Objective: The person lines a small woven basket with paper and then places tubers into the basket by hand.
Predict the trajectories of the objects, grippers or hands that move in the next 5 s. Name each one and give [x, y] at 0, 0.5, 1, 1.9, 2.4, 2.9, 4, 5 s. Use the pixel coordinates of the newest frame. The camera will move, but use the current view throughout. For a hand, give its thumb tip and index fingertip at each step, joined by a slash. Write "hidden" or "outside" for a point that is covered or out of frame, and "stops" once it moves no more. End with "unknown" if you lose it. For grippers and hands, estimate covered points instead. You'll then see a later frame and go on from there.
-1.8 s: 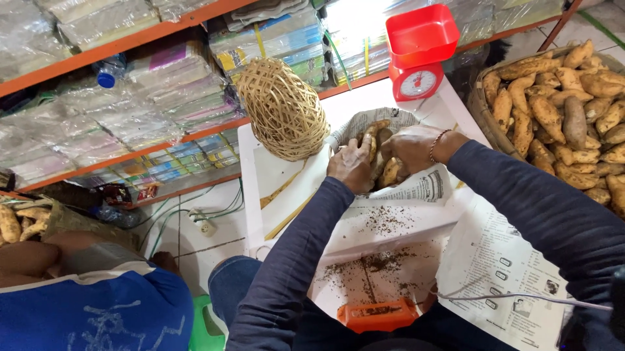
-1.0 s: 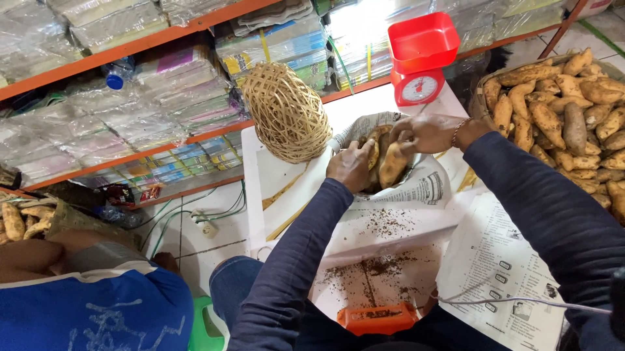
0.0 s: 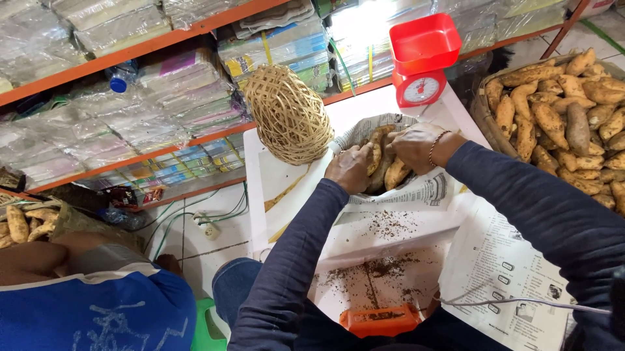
printed paper sheet: [426, 190] [426, 190] [421, 186] [411, 206] [395, 204] [369, 204] [384, 182] [387, 158]
pale oblong sweet potato: [396, 172] [408, 159] [408, 159] [408, 159] [408, 159] [408, 159] [408, 159] hidden
left hand: [366, 181]/[368, 147] [368, 176]/[367, 152] [370, 193]/[369, 174] [339, 191]/[359, 178] [333, 185]/[320, 159] [325, 197]/[326, 191] [329, 178]/[336, 179] [326, 159]/[330, 164]
right hand: [406, 160]/[400, 158] [423, 139]/[396, 131] [416, 142]/[422, 119] [441, 208]/[424, 203] [440, 173]/[433, 174] [435, 188]/[423, 165] [452, 168]/[445, 177] [431, 169]/[429, 170]

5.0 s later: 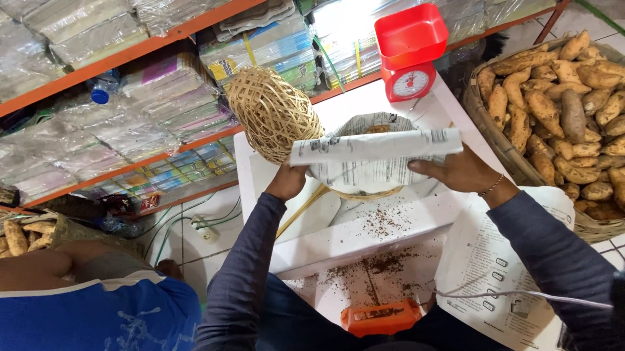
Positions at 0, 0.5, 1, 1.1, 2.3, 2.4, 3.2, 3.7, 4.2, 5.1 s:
printed paper sheet: [373, 156] [374, 141] [371, 134] [370, 135] [367, 149] [366, 152] [369, 152] [362, 149] [366, 154] [368, 146]
left hand: [312, 160]/[318, 164] [317, 145]/[313, 145] [313, 154]/[317, 149] [312, 154]/[315, 147] [371, 205]/[349, 164] [366, 206]/[334, 160] [366, 193]/[353, 173] [334, 178]/[292, 161] [321, 177]/[316, 189] [307, 161]/[319, 162]
right hand: [419, 165]/[418, 166] [424, 160]/[420, 150] [427, 156]/[431, 178] [426, 157]/[431, 178] [381, 206]/[366, 182] [392, 196]/[380, 181] [421, 183]/[410, 182] [374, 184]/[373, 176] [413, 191]/[412, 186] [336, 123]/[331, 106]

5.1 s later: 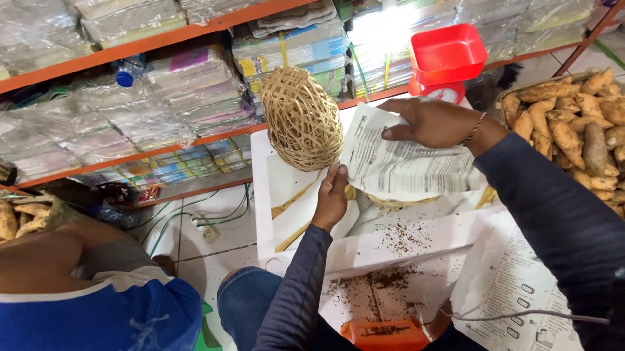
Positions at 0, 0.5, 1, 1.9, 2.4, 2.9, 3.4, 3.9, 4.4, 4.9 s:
printed paper sheet: [408, 159] [415, 162] [420, 168] [411, 165] [410, 165] [412, 168] [415, 173] [408, 177] [410, 181] [411, 171]
left hand: [339, 168]/[350, 170] [343, 164]/[346, 147] [372, 185]/[367, 169] [362, 177]/[355, 160] [362, 177]/[360, 162] [362, 178]/[359, 166] [360, 172]/[364, 174] [356, 172]/[355, 185] [356, 175]/[354, 182] [382, 190]/[379, 186]
right hand: [385, 132]/[376, 115] [391, 119]/[377, 115] [419, 172]/[407, 138] [389, 132]/[387, 107] [404, 125]/[394, 130] [404, 144]/[403, 131] [373, 166]/[373, 157] [368, 159]/[371, 150] [371, 164]/[370, 158] [370, 163]/[368, 156]

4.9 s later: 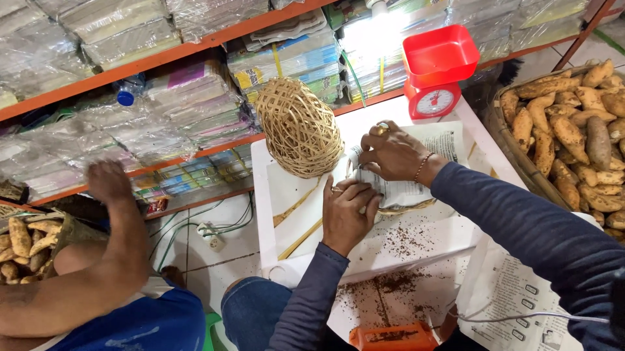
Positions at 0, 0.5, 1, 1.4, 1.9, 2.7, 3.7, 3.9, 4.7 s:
printed paper sheet: [408, 175] [405, 167] [412, 168] [409, 169] [424, 163] [420, 170] [408, 170] stops
left hand: [379, 196]/[376, 192] [376, 213]/[374, 193] [379, 221]/[377, 192] [386, 208]/[372, 186] [408, 184]/[402, 133] [442, 136]/[439, 112] [425, 120]/[423, 114] [423, 115]/[428, 120] [439, 144]/[439, 136]
right hand: [367, 169]/[365, 162] [390, 201]/[378, 175] [379, 192]/[369, 167] [439, 155]/[456, 124] [458, 182]/[470, 147] [463, 184]/[466, 145] [457, 179]/[463, 167] [459, 180]/[466, 166] [445, 179]/[447, 169]

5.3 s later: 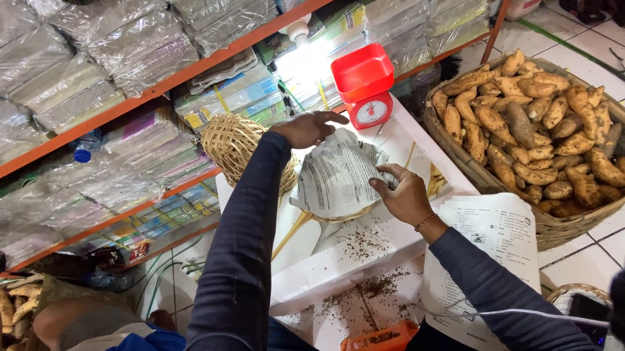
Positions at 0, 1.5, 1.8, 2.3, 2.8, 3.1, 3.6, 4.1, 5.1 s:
printed paper sheet: [338, 175] [339, 174] [344, 176] [342, 182] [335, 186] [332, 188] [345, 195] [345, 192] [337, 188]
left hand: [333, 129]/[345, 122] [329, 142]/[312, 124] [321, 168]/[312, 146] [323, 199]/[323, 182] [330, 211]/[317, 184] [334, 215]/[316, 183] [335, 206]/[327, 183] [331, 203]/[324, 182] [332, 208]/[312, 184]
right hand: [370, 183]/[374, 169] [373, 178]/[379, 181] [379, 175]/[382, 179] [363, 182]/[365, 178] [355, 192]/[348, 176] [348, 202]/[340, 174] [319, 165]/[321, 165] [322, 159]/[325, 152] [364, 190]/[359, 177]

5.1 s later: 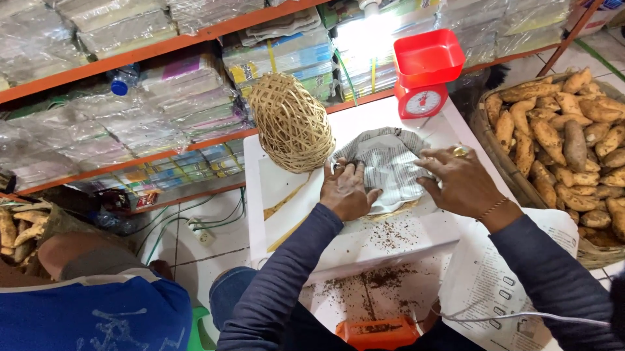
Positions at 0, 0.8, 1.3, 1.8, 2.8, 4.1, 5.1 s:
printed paper sheet: [389, 174] [395, 174] [388, 161] [384, 165] [383, 170] [399, 172] [374, 174]
left hand: [380, 192]/[360, 164] [389, 185]/[392, 176] [419, 188]/[409, 181] [427, 191]/[421, 185] [423, 211]/[427, 185] [405, 190]/[391, 139] [360, 191]/[328, 181]
right hand: [421, 180]/[417, 166] [437, 170]/[436, 170] [434, 170]/[431, 165] [433, 180]/[432, 171] [429, 177]/[430, 167] [437, 189]/[415, 163] [394, 181]/[386, 176]

